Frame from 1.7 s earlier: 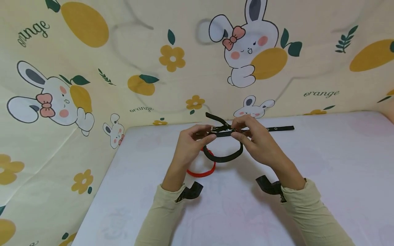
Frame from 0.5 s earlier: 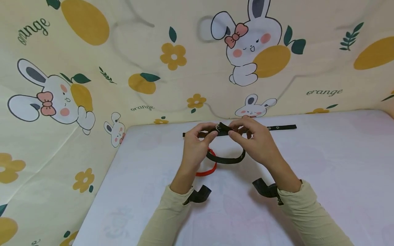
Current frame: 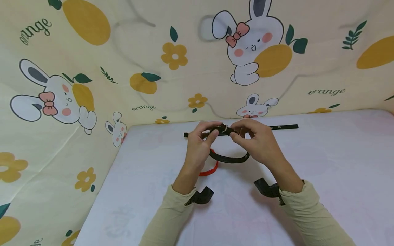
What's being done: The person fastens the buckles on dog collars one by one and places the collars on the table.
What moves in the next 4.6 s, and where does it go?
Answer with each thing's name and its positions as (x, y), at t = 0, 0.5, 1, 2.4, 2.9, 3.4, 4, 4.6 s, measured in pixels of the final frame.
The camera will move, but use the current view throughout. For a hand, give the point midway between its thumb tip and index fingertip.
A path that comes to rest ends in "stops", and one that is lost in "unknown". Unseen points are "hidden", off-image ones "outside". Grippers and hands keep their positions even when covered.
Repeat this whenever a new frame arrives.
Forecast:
dark green dog collar: (228, 144) (229, 144) (228, 143) (225, 141) (223, 141) (224, 141) (225, 137) (226, 137)
left hand: (224, 127) (226, 126) (221, 125) (220, 124) (216, 121) (221, 124) (222, 125) (225, 126)

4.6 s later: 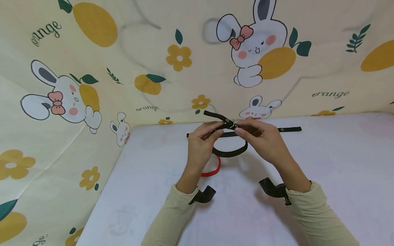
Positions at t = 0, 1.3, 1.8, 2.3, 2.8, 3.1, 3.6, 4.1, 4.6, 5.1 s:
left hand: (228, 127) (221, 126) (217, 125) (219, 125) (227, 130) (231, 134) stops

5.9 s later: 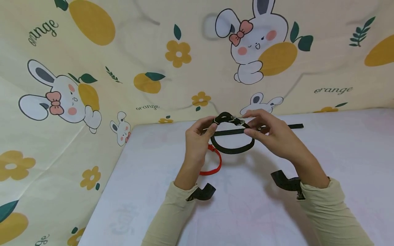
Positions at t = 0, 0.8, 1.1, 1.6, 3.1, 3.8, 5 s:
dark green dog collar: (232, 134) (233, 133) (235, 133) (234, 133) (230, 134) (235, 141) (241, 155)
left hand: (220, 121) (216, 121) (221, 121) (217, 122) (218, 133) (224, 139) (233, 153)
right hand: (246, 125) (251, 122) (252, 120) (251, 120) (250, 133) (251, 139) (256, 154)

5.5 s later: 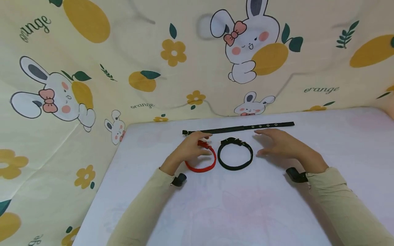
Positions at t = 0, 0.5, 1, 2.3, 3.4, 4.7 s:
black dog collar with eyelets: (238, 128) (238, 128) (239, 129) (235, 131) (233, 143) (236, 135)
left hand: (215, 144) (189, 135) (188, 134) (186, 119) (200, 115) (221, 120)
right hand: (259, 142) (287, 125) (295, 126) (279, 108) (259, 111) (240, 125)

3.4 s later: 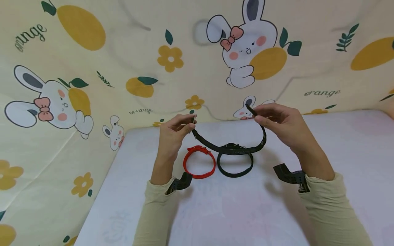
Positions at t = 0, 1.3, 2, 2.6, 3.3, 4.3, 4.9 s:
black dog collar with eyelets: (231, 150) (234, 141) (235, 143) (232, 139) (228, 140) stops
left hand: (198, 120) (219, 126) (227, 130) (225, 128) stops
right hand: (257, 116) (239, 131) (235, 134) (240, 131) (239, 131) (234, 127) (230, 130)

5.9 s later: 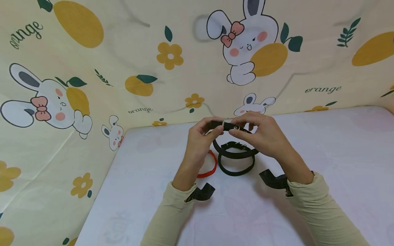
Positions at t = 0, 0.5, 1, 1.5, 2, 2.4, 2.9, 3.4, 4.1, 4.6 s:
black dog collar with eyelets: (235, 140) (232, 138) (234, 138) (231, 138) (232, 137) (233, 133) (232, 133) (230, 132) stops
left hand: (226, 123) (223, 123) (218, 119) (220, 120) (216, 117) (225, 123) (225, 123) (224, 122) (217, 120) (223, 123)
right hand: (235, 128) (234, 129) (236, 127) (234, 128) (237, 126) (241, 118) (240, 120) (239, 121) (245, 115) (242, 118)

